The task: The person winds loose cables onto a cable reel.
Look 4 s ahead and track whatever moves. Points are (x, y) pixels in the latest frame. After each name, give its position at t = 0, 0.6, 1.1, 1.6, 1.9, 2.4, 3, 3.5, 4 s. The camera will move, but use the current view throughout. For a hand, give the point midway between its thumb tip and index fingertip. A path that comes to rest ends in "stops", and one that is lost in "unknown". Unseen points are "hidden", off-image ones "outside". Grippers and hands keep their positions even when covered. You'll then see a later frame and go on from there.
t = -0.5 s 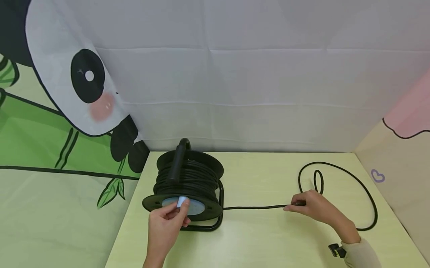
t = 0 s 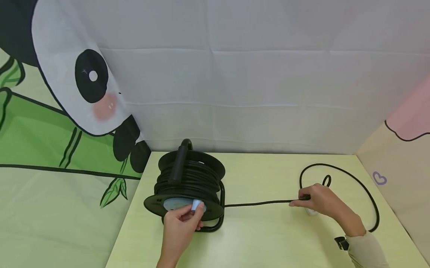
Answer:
black cable with white plug: (314, 197) (319, 189) (320, 186) (322, 190) (318, 192) (314, 190) (308, 198) (306, 202) (301, 204)
left hand: (198, 206) (218, 217) (216, 220) (196, 224) (179, 224) (161, 217) (145, 208) (148, 202) (163, 201)
right hand: (290, 205) (301, 195) (307, 190) (311, 194) (317, 197) (319, 194) (315, 203) (311, 206) (304, 208)

